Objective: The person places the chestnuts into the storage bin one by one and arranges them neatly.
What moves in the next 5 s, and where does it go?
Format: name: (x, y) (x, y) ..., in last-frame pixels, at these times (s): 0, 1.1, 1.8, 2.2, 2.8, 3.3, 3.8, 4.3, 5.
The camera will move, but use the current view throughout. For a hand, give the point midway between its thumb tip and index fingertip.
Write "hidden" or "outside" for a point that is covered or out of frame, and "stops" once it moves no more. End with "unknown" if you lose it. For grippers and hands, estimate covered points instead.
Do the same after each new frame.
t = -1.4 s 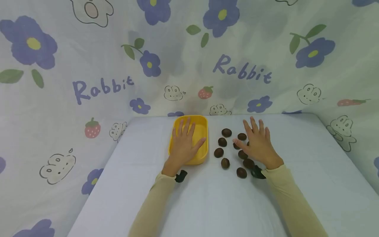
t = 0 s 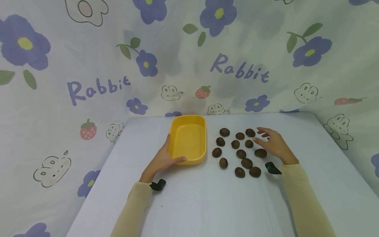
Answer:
brown chestnut: (249, 144) (249, 144) (249, 143) (248, 140) (242, 138) (227, 137) (210, 136) (195, 137) (180, 143)
right hand: (250, 134) (246, 144) (246, 143) (245, 141) (238, 138) (223, 138) (206, 137) (191, 137) (176, 144)

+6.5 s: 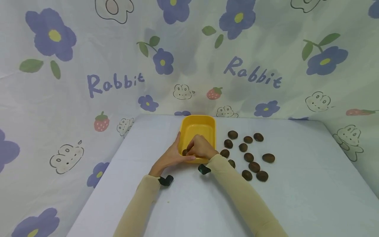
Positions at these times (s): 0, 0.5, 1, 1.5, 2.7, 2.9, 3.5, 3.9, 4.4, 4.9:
brown chestnut: (268, 158) (268, 158) (268, 158) (268, 158) (268, 158) (269, 157) (268, 158) (268, 154) (262, 148) (244, 138)
right hand: (180, 154) (185, 142) (225, 129) (261, 130) (270, 155) (268, 156) (265, 159) (265, 155) (259, 149) (242, 138)

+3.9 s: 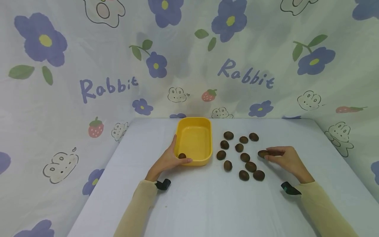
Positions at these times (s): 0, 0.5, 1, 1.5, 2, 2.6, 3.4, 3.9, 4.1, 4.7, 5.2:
brown chestnut: (264, 154) (257, 148) (240, 139) (218, 136) (202, 138) (191, 142) (187, 147) (186, 149) stops
right hand: (260, 154) (254, 149) (237, 139) (215, 136) (198, 138) (186, 143) (182, 148) (181, 150) (181, 150) (179, 151) (185, 139)

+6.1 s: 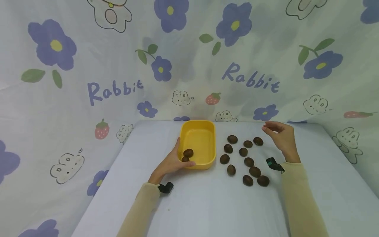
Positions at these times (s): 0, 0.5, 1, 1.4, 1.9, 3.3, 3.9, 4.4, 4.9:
brown chestnut: (258, 141) (258, 141) (258, 141) (258, 141) (258, 140) (233, 134) (219, 141) (205, 145) (198, 152)
right hand: (259, 125) (264, 133) (257, 139) (254, 141) (254, 142) (229, 135) (215, 142) (201, 146) (193, 153)

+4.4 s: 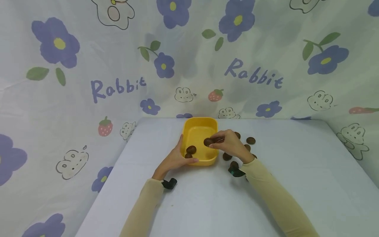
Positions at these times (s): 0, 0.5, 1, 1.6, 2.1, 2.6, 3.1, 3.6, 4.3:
brown chestnut: (208, 142) (201, 149) (199, 154) (199, 156) stops
right hand: (203, 143) (196, 150) (194, 157) (193, 159) (193, 159) (195, 152) (227, 133) (233, 133) (228, 142)

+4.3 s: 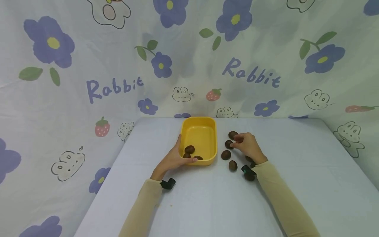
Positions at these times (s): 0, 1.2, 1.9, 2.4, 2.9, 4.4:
brown chestnut: (229, 145) (229, 144) (224, 139) (221, 138) (214, 138) (200, 150)
right hand: (227, 142) (224, 146) (221, 140) (218, 138) (212, 139) (196, 151)

